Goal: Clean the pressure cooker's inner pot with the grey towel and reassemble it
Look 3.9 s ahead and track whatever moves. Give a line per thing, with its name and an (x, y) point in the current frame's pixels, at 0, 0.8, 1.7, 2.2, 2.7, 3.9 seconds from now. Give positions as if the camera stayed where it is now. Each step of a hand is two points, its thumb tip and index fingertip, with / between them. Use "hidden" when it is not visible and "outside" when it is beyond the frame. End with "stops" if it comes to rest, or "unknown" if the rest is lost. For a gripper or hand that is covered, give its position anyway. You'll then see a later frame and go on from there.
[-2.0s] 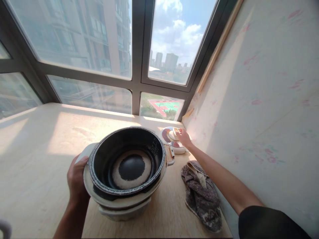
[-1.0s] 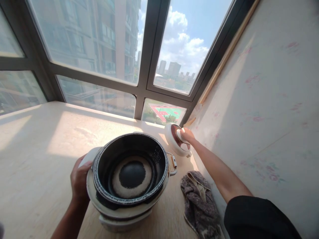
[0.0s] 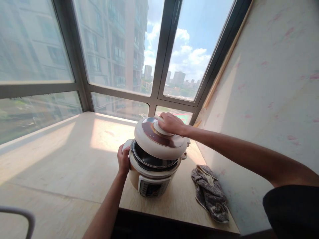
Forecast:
white and brown cooker lid: (160, 137) (158, 147) (157, 149) stops
right hand: (158, 121)/(161, 120) (155, 131)/(158, 129) (154, 134)/(156, 132) (152, 137)/(153, 133) (151, 136)/(152, 132) (151, 140)/(150, 135)

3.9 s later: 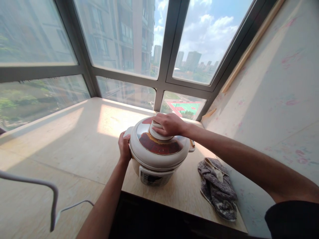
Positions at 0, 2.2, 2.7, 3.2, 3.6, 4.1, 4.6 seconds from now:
white and gold pressure cooker body: (155, 166) (192, 171) (219, 176) (216, 170) (210, 176) stops
white and brown cooker lid: (159, 141) (196, 149) (224, 154) (223, 150) stops
left hand: (129, 135)/(131, 132) (163, 143)/(162, 153) (186, 144)/(185, 153) (186, 141)/(189, 148) (173, 153)/(175, 152) (156, 161)/(159, 158) (164, 157)/(165, 156)

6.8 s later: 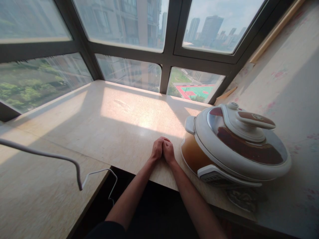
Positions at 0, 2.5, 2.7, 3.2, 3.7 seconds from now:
white and gold pressure cooker body: (221, 165) (191, 157) (162, 148) (91, 129) (77, 124)
white and brown cooker lid: (241, 137) (200, 128) (165, 121) (77, 102) (61, 98)
left hand: (162, 137)/(169, 143) (160, 117)/(160, 123) (133, 112)/(133, 115) unknown
right hand: (161, 139)/(163, 148) (241, 139)/(230, 131) (202, 129)/(198, 125) (110, 104)/(122, 103) (116, 122)/(123, 119)

